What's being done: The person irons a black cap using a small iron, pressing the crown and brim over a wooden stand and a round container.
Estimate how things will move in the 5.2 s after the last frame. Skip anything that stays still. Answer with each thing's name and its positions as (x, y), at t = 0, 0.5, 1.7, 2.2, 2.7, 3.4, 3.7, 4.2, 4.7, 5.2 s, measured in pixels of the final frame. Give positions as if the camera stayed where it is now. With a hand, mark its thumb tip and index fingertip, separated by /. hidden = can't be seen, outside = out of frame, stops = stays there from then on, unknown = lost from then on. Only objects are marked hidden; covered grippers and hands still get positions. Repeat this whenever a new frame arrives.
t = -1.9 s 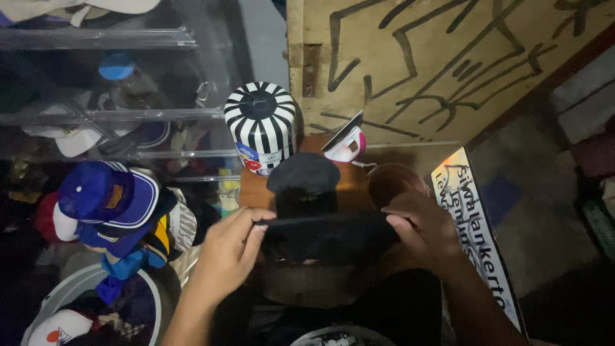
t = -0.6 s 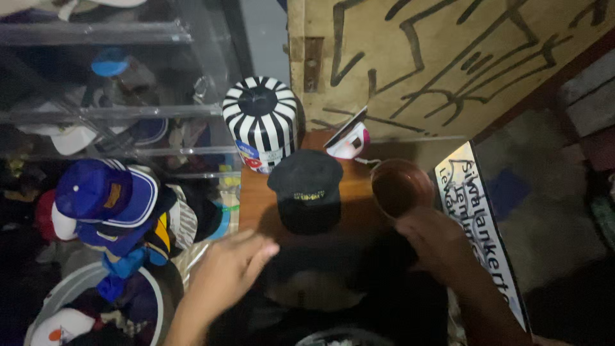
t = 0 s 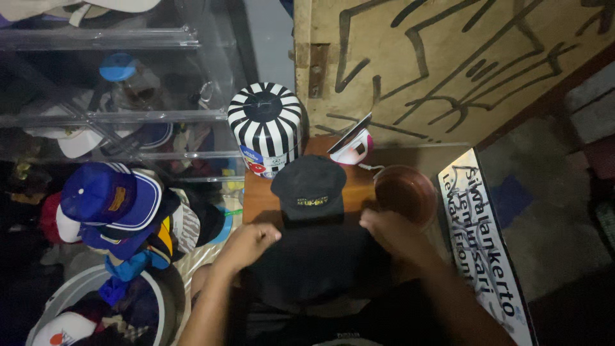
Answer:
black pressing cloth: (320, 259) (314, 236) (322, 236) (311, 243) (313, 244) (311, 243) stops
small white and pink iron: (352, 143) (352, 143) (389, 155) (328, 226) (330, 227) (328, 224) (327, 224) (332, 223) (317, 223) (312, 225)
left hand: (279, 233)/(278, 239) (283, 206)/(277, 206) (285, 204)/(283, 203) (283, 204)/(281, 202) (279, 204)/(281, 198) (278, 200)/(276, 203) (280, 201)/(276, 202) (279, 201)/(276, 200) (276, 199)/(263, 184) (274, 199)/(263, 183)
right hand: (363, 221)/(363, 225) (343, 199)/(349, 201) (396, 158)/(405, 146) (319, 228)/(336, 225) (322, 229)/(335, 224) (321, 227)/(334, 223) (320, 228)/(335, 224) (327, 226)/(339, 221) (309, 225)/(325, 225) (309, 227)/(320, 225)

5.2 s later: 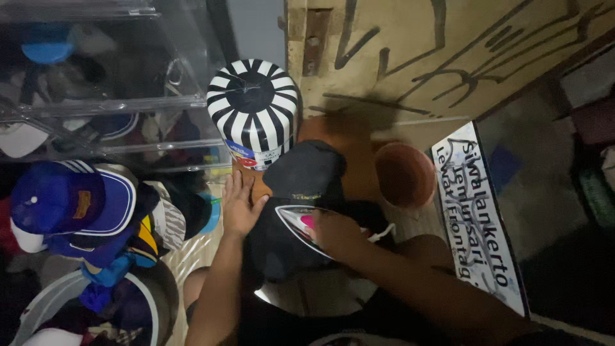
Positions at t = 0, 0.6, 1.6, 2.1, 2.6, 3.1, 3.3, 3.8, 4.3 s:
small white and pink iron: (312, 227) (331, 227) (345, 231) (350, 214) (332, 213) (329, 219) (329, 218) (328, 227) (318, 230)
left hand: (266, 194)/(251, 176) (266, 194)/(251, 177) (349, 183)/(344, 184) (348, 173)/(345, 177) (286, 188)/(290, 186) (262, 198)/(258, 201) (274, 203)/(265, 196) (265, 187)/(262, 190) (263, 183)/(257, 190)
right hand: (309, 228)/(320, 224) (325, 233)/(335, 225) (315, 240)/(325, 229) (329, 222)/(336, 209) (324, 226)/(329, 211) (323, 225)/(334, 213) (320, 226)/(333, 213) (325, 231)/(330, 220) (312, 231)/(318, 222)

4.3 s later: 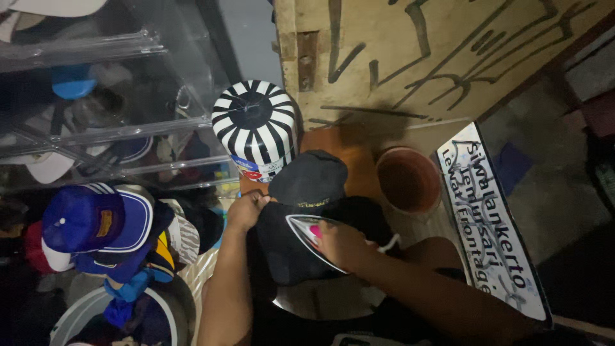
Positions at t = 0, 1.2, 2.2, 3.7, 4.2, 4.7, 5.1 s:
black pressing cloth: (307, 250) (303, 255) (313, 253) (351, 246) (351, 243) (357, 224) (354, 226)
small white and pink iron: (322, 238) (308, 232) (319, 231) (360, 130) stops
left hand: (268, 196)/(264, 203) (269, 194)/(264, 200) (267, 197)/(264, 201) (307, 258)/(304, 261) (354, 234)/(349, 234) (319, 236)/(317, 225) (309, 243)/(312, 222)
right hand: (317, 239)/(322, 231) (303, 235)/(312, 228) (315, 241)/(317, 230) (365, 174)/(371, 164) (377, 235)/(358, 221) (384, 192)/(385, 183) (376, 203)/(382, 190)

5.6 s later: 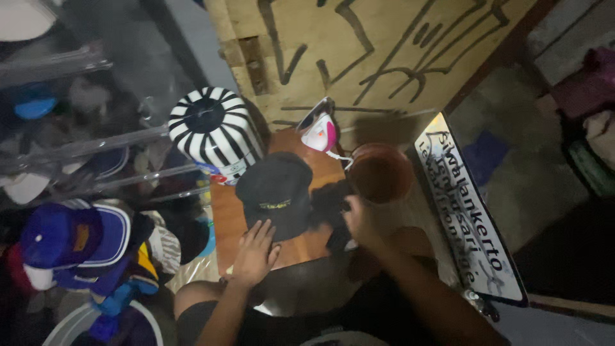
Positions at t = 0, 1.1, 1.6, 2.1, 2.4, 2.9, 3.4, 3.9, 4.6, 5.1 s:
black pressing cloth: (332, 211) (392, 163) (382, 167) (382, 182) (374, 183) (376, 174) (371, 183) (382, 180) (381, 186) (391, 171)
left hand: (278, 247)/(275, 229) (383, 174)/(391, 161) (372, 173)/(369, 169) (382, 166)/(376, 171) (362, 177)/(361, 180) (366, 173)/(364, 173) (363, 166)/(365, 173) (376, 174)/(374, 174) (382, 174)/(379, 178) (397, 177)/(397, 161)
right hand: (347, 211)/(346, 198) (411, 152)/(408, 136) (401, 152)/(398, 151) (385, 166)/(378, 176) (384, 165)/(384, 174) (377, 164)/(377, 167) (372, 174)/(373, 182) (384, 165)/(390, 156) (381, 184)/(385, 179) (381, 179)/(383, 171)

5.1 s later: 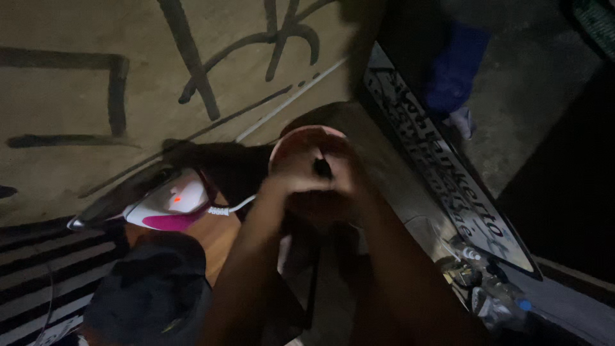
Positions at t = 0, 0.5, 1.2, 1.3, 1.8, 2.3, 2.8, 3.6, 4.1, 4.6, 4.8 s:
black pressing cloth: (323, 169) (323, 169) (324, 168) (327, 165) (364, 187) outside outside outside outside outside outside
left hand: (329, 185)/(325, 152) (315, 172)/(313, 177) (320, 168)/(311, 153) (322, 185)/(312, 145) outside/(225, 328) outside/(173, 334) outside/(167, 335) outside outside outside outside
right hand: (315, 183)/(315, 166) (325, 164)/(322, 173) (321, 168)/(324, 149) (324, 173)/(330, 146) (345, 213)/(364, 189) (230, 332)/(234, 320) outside outside unknown

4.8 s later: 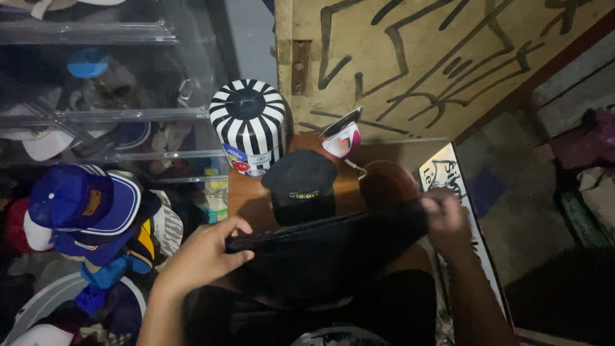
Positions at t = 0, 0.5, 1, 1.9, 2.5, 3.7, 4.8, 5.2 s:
black pressing cloth: (332, 255) (310, 222) (303, 224) (312, 222) (312, 222) (303, 231) stops
small white and pink iron: (342, 136) (342, 136) (342, 136) (343, 137) (388, 150) (316, 217) (309, 218) (305, 215)
left hand: (249, 254)/(246, 241) (259, 197)/(257, 195) (273, 207)/(265, 197) (310, 251)/(302, 219) (306, 244)/(300, 216) (263, 193)/(262, 193) stops
right hand: (429, 202)/(428, 200) (367, 169)/(371, 168) (334, 200)/(339, 198) (345, 160)/(363, 146) (394, 153)/(405, 149) (307, 218)/(321, 214) (307, 223)/(318, 214) (301, 221)/(316, 215)

